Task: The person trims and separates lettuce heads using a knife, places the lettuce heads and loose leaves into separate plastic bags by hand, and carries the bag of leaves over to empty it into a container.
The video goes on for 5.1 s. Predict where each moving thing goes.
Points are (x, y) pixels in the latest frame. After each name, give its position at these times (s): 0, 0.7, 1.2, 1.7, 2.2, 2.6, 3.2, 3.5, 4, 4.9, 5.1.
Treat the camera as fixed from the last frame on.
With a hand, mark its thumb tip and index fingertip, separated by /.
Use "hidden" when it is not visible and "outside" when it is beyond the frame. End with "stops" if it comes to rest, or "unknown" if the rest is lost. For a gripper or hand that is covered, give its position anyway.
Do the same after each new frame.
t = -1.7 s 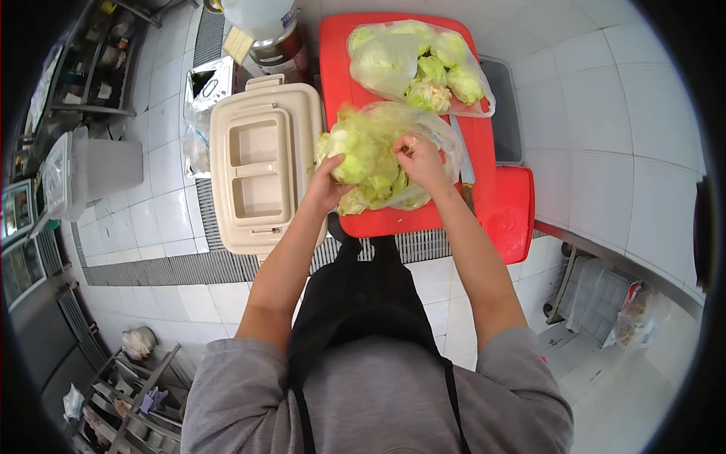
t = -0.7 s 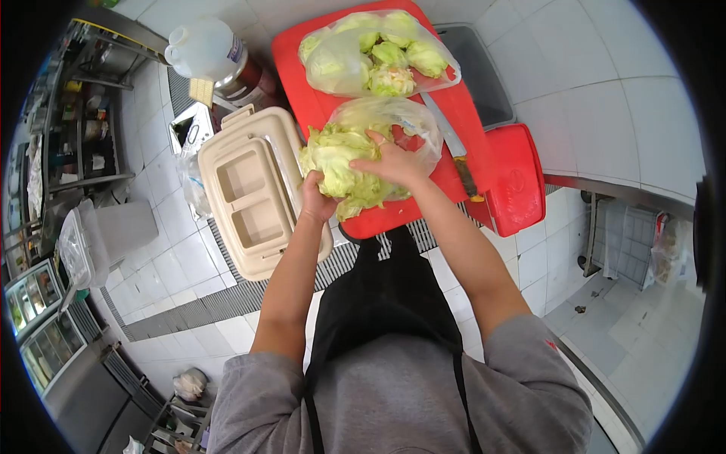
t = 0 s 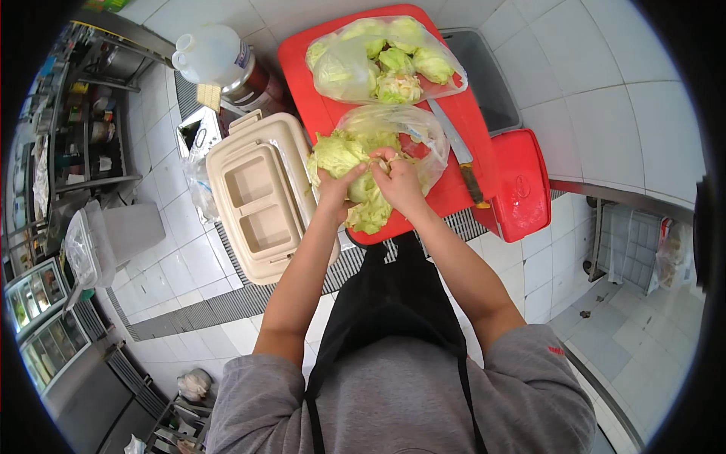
pale green lettuce head: (344, 162) (303, 185) (350, 185) (347, 186) (370, 187) (369, 193) (359, 192) (339, 196) (380, 144) hidden hidden
kitchen knife with yellow-brown handle: (461, 152) (461, 152) (461, 152) (458, 149) (399, 195) (388, 190) (382, 168) (386, 167) (488, 170) (465, 148) (465, 148)
pile of loose lettuce leaves: (370, 204) (374, 171) (380, 147) stops
left hand: (362, 166)/(327, 161) (275, 195)/(309, 173) (321, 189)/(342, 164) (337, 184)/(342, 175) (362, 187)/(352, 166) (373, 187)/(356, 171) (351, 189)/(352, 180) (320, 193)/(334, 180) (350, 133)/(373, 124) (403, 160)/(404, 159) (419, 204)/(411, 193)
right hand: (374, 166)/(375, 156) (395, 147)/(401, 140) (373, 177)/(372, 158) (463, 179)/(476, 165) (410, 211)/(419, 201) (410, 215)/(410, 204) (402, 195)/(403, 183) (407, 198)/(408, 185) (469, 197)/(483, 192) (416, 142)/(416, 142) (430, 163)/(429, 163)

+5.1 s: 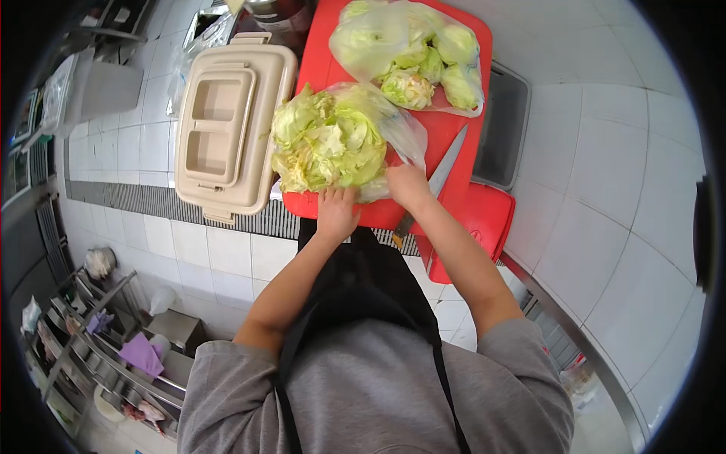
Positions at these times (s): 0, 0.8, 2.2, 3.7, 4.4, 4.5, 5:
clear plastic bag for loose leaves: (357, 142) (349, 157) (352, 163) (348, 148) (321, 162) (286, 176) (155, 318)
pile of loose lettuce leaves: (327, 142) (329, 146) (334, 157) (336, 145) (323, 161) (291, 165) (166, 319)
left hand: (357, 208)/(355, 193) (362, 202)/(350, 186) (324, 186)/(312, 154) (305, 150)/(302, 136) (288, 162)/(291, 166) (233, 184)/(241, 181) (121, 380)/(117, 366)
right hand: (392, 176)/(392, 175) (376, 175)/(380, 158) (370, 156)/(357, 141) (403, 159)/(404, 150) (397, 143)/(399, 138) (410, 160)/(415, 159) (336, 180)/(337, 175)

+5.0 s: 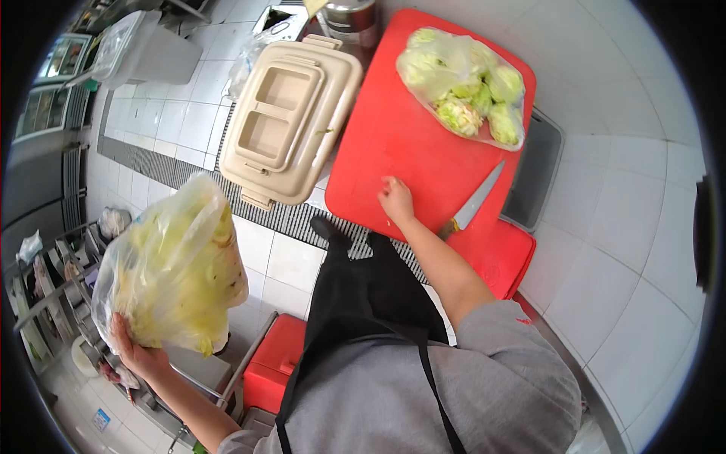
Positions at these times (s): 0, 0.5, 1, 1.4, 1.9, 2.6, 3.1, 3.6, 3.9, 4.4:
kitchen knife with yellow-brown handle: (466, 212) (466, 212) (466, 212) (466, 212) (466, 212) (466, 212) (464, 216) (450, 230) (430, 231) (212, 58)
clear plastic bag for loose leaves: (176, 270) (201, 311) (190, 309) (185, 296) (188, 299) (214, 335) (228, 351) (223, 362) (178, 325) (100, 264)
pile of loose lettuce leaves: (184, 278) (206, 311) (193, 307) (188, 293) (190, 298) (218, 333) (232, 348) (226, 360) (181, 324) (104, 263)
left hand: (117, 322)/(117, 307) (158, 344)/(162, 336) (154, 336)/(159, 329) (147, 319)/(152, 312) (153, 328)/(157, 322) (182, 361)/(185, 354) (199, 387)/(199, 379) (187, 379)/(189, 371) (155, 345)/(159, 340) (88, 278)/(89, 273)
right hand: (381, 187)/(383, 183) (322, 137)/(322, 125) (317, 153)/(316, 147) (377, 162)/(374, 157) (317, 155)/(319, 147) (368, 220)/(365, 215) (420, 233)/(439, 235) (439, 233)/(437, 237) (379, 220)/(387, 225) (168, 111)/(181, 101)

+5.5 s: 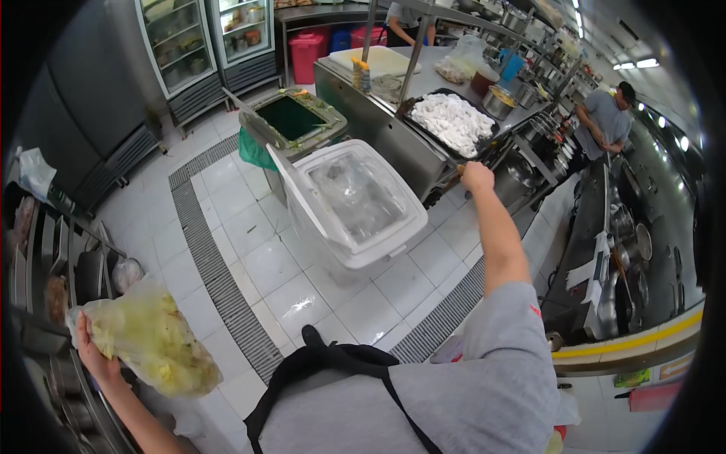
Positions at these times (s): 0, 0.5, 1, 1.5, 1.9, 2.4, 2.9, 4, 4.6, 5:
kitchen knife with yellow-brown handle: (453, 174) (455, 140) (435, 127) (435, 127) (435, 127) (435, 127) (435, 127) (435, 127) (435, 127) hidden
clear plastic bag for loose leaves: (147, 338) (183, 95) (299, 57) (279, 91) (276, 92) (272, 78) (278, 81) (300, 81) (348, 188) (342, 192)
pile of loose lettuce leaves: (153, 342) (178, 120) (310, 73) (293, 109) (295, 118) (285, 106) hidden hidden (292, 127) hidden
left hand: (82, 319)/(82, 304) (154, 40)/(160, 43) (272, 19)/(275, 23) (275, 75)/(276, 75) (266, 72)/(268, 70) (272, 47)/(275, 45) (261, 74)/(264, 71) (316, 65)/(319, 66) (330, 199)/(348, 200) (334, 191)/(339, 196)
right hand: (465, 173)/(469, 173) (415, 120)/(420, 119) (335, 69)/(322, 69) (285, 82)/(295, 69) (305, 95)/(308, 94) (294, 90)/(297, 92) (299, 69)/(300, 67) (312, 77)/(323, 67) (340, 198)/(357, 199) (226, 343)/(229, 353)

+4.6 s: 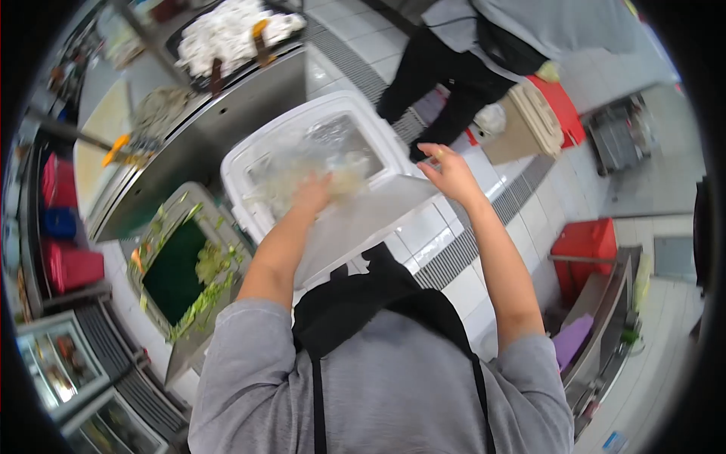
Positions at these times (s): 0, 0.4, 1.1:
left hand: (328, 199)/(327, 177) (305, 197)/(305, 193) (579, 236)/(582, 227)
right hand: (421, 168)/(421, 148) (497, 297)/(501, 294) (529, 353)/(528, 352)

